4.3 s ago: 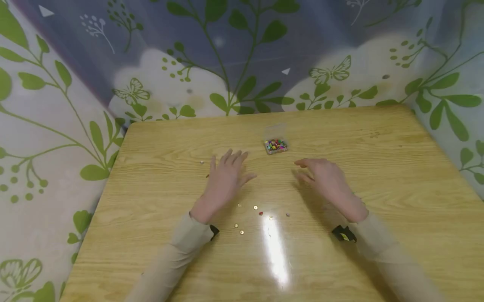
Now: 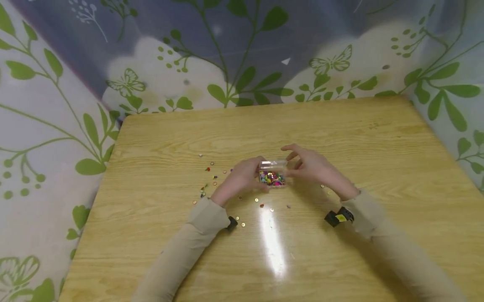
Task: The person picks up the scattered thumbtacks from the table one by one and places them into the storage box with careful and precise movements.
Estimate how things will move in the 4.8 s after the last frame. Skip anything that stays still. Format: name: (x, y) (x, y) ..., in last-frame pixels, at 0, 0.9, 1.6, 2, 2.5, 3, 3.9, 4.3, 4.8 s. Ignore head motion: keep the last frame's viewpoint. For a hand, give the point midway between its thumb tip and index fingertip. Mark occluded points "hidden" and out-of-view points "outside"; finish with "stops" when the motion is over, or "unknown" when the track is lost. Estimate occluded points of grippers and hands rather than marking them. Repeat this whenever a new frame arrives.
metallic thumbtack: (366, 233) (366, 233) (367, 229) (358, 223) (312, 185) (286, 174) hidden hidden hidden
right hand: (281, 162) (353, 204) (359, 227) (352, 219) (311, 185) (286, 172) (304, 165) (344, 179) (353, 193)

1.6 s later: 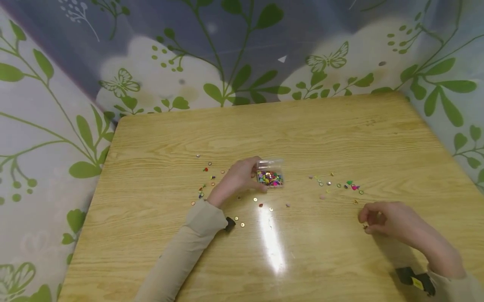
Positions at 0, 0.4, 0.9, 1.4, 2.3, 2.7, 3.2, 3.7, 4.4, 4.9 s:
metallic thumbtack: (365, 226) (356, 221) (310, 184) (284, 173) hidden hidden hidden hidden hidden hidden
gold thumbtack: (361, 192) (361, 192) (361, 192) (361, 192) (361, 192) (361, 192) (359, 192) (356, 189) (350, 174) (316, 171)
right hand: (357, 225) (350, 217) (309, 184) (284, 171) (302, 163) (342, 177) (351, 190) (350, 189) (347, 176) (314, 172)

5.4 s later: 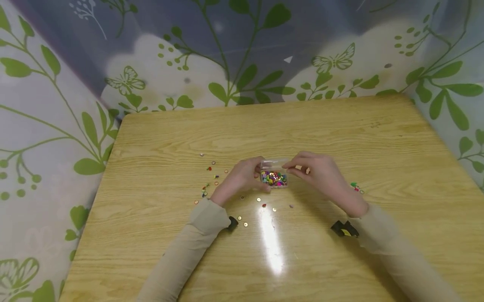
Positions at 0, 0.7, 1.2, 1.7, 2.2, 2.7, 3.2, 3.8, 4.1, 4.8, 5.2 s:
yellow thumbtack: (336, 175) (336, 175) (336, 175) (336, 176) (331, 166) (313, 169) (286, 172) hidden hidden hidden hidden
right hand: (285, 169) (296, 164) (323, 155) (331, 175) (329, 169) (311, 170) (289, 172) (293, 171) (323, 162) (351, 199) (351, 203)

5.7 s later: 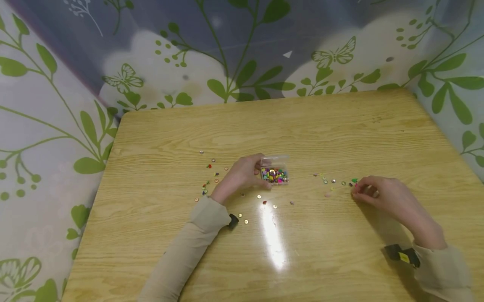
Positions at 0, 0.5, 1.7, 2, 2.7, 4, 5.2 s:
gold thumbtack: (352, 195) (353, 186) (317, 174) (298, 170) (284, 168) hidden hidden
metallic thumbtack: (362, 188) (362, 188) (362, 188) (362, 188) (362, 188) (361, 187) (334, 169)
right hand: (349, 194) (348, 186) (315, 174) (297, 168) (283, 168) (354, 186) (330, 170)

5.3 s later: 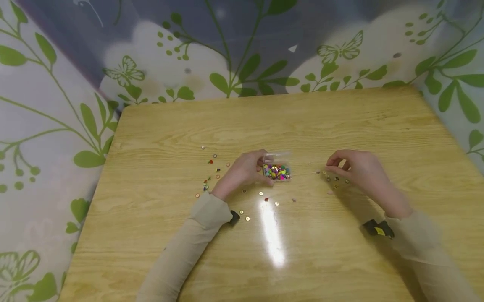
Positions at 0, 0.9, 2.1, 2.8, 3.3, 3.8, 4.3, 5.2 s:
metallic thumbtack: (327, 167) (288, 161) hidden hidden hidden hidden hidden hidden
dark blue thumbtack: (355, 182) (355, 182) (355, 182) (355, 182) (351, 179) (350, 172) (331, 168) (292, 164)
right hand: (324, 167) (289, 160) (325, 138) (350, 171) (346, 179) (346, 174) (329, 169) (292, 165)

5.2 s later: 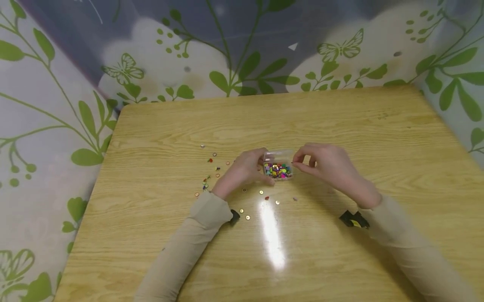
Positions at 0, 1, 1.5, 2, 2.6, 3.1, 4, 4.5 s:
pink thumbtack: (362, 184) (362, 184) (359, 186) (356, 184) (355, 175) (345, 167) (290, 171) (279, 168)
right hand: (293, 163) (344, 157) (351, 184) (351, 185) (349, 174) (342, 168) (290, 172) (280, 169)

